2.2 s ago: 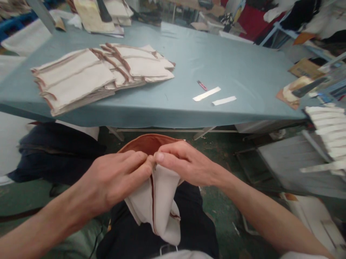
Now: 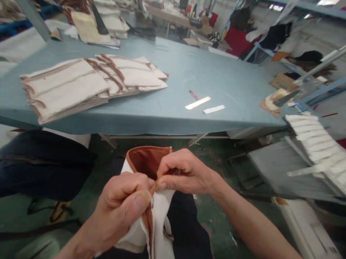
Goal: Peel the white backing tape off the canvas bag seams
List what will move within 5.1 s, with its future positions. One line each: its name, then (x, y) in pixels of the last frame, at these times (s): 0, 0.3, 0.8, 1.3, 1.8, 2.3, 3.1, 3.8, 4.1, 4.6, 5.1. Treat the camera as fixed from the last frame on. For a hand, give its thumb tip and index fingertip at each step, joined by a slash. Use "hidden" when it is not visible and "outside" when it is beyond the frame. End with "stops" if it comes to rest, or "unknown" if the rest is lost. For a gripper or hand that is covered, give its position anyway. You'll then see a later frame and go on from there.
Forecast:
cream canvas bag with brown lining: (151, 205) (137, 205) (139, 203) (158, 204) (160, 199) (162, 199) (154, 203) (147, 206) (144, 207) (146, 208) (150, 207)
left hand: (147, 189)/(128, 215) (125, 174)/(102, 198) (111, 168)/(99, 189) (147, 166)/(148, 178) (153, 164)/(147, 180) (153, 162)/(148, 180) (153, 173)/(139, 185) (140, 171)/(138, 186) (137, 173)/(134, 187) (124, 177)/(120, 186) unknown
right hand: (152, 192)/(162, 187) (158, 183)/(166, 174) (148, 195)/(175, 176) (137, 190)/(171, 169) (143, 184)/(167, 167) (157, 169)/(162, 170) (148, 169)/(157, 175) (145, 170)/(152, 175) (141, 179)/(155, 177) (141, 174)/(145, 179) (140, 178)/(154, 178)

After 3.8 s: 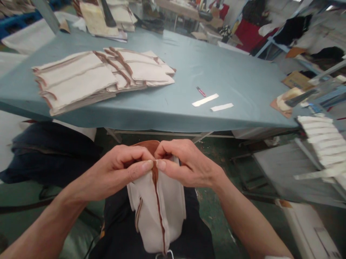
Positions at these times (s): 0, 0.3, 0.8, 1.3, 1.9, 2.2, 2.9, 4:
cream canvas bag with brown lining: (157, 198) (154, 199) (155, 201) (159, 199) (161, 202) (162, 205) (169, 205) (163, 192)
left hand: (151, 164)/(148, 179) (147, 165)/(144, 179) (134, 169)/(130, 178) unknown
right hand: (155, 163)/(161, 168) (151, 172)/(164, 170) (150, 167)/(154, 172) (150, 171)/(164, 171) (140, 164)/(162, 172) (145, 173)/(171, 180) (153, 178)/(173, 181) (160, 165)/(162, 173)

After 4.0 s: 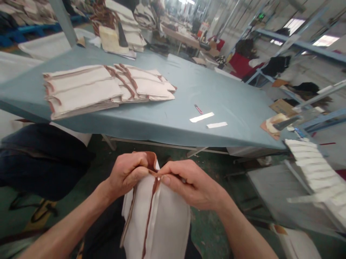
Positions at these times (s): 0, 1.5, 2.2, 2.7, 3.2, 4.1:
cream canvas bag with brown lining: (157, 209) (154, 208) (179, 209) (175, 208) (170, 205) (160, 193)
left hand: (149, 168)/(140, 178) (144, 179)/(131, 193) (169, 174)/(169, 183) (168, 174)/(170, 180) (163, 179)/(165, 186) (156, 169)/(153, 180)
right hand: (157, 180)/(157, 189) (166, 181)/(166, 173) (166, 187)/(189, 175) (168, 184)/(181, 174) (166, 182)/(175, 181) (157, 168)/(159, 166)

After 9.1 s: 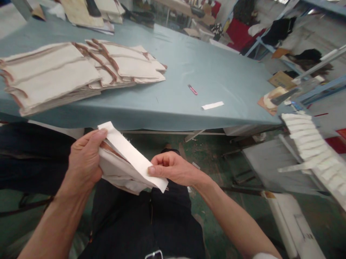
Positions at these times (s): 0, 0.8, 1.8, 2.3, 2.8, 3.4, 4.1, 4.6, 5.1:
cream canvas bag with brown lining: (123, 173) (128, 176) (144, 177) (144, 174) (136, 175) (151, 180) (154, 188) (150, 184) (147, 186)
long white tape strip: (133, 156) (159, 145) (162, 159) (162, 158) (176, 160) (166, 163) (158, 164) (150, 155) (152, 158)
left hand: (108, 130)/(106, 140) (125, 149)/(122, 151) (163, 168)/(159, 180) (160, 163)/(158, 178) (153, 163)/(150, 157) (160, 163)/(158, 169) (153, 164)/(149, 173) (152, 159)/(146, 167) (149, 165)/(146, 173)
right hand: (144, 172)/(157, 176) (165, 134)/(167, 161) (153, 184)/(178, 178) (165, 161)/(175, 173) (170, 146)/(180, 165) (162, 143)/(169, 168) (170, 154)/(173, 167) (149, 169)/(150, 170) (151, 167)/(156, 174)

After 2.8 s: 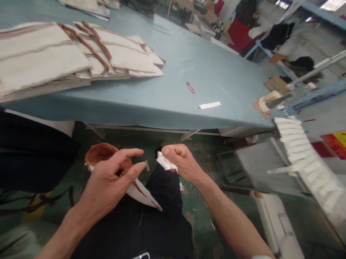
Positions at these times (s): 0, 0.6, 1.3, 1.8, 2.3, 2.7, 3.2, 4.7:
cream canvas bag with brown lining: (123, 177) (140, 182) (141, 192) (138, 187) (135, 188) (132, 190) (132, 188) (128, 181)
long white tape strip: (167, 163) (157, 165) (147, 166) (139, 156) (142, 158) (142, 159) (145, 162) (145, 164)
left hand: (143, 164)/(141, 157) (151, 164)/(149, 170) (142, 166)/(138, 174) (142, 160)/(135, 167) (137, 166)/(135, 174) (139, 167)/(136, 175) (141, 166)/(137, 177) (139, 170)/(137, 179)
right hand: (161, 147)/(172, 166) (153, 142)/(160, 169) (161, 155)/(164, 168) (139, 170)/(140, 170) (140, 168)/(146, 176) (140, 169)/(147, 179) (141, 172)/(150, 180) (138, 173)/(151, 180)

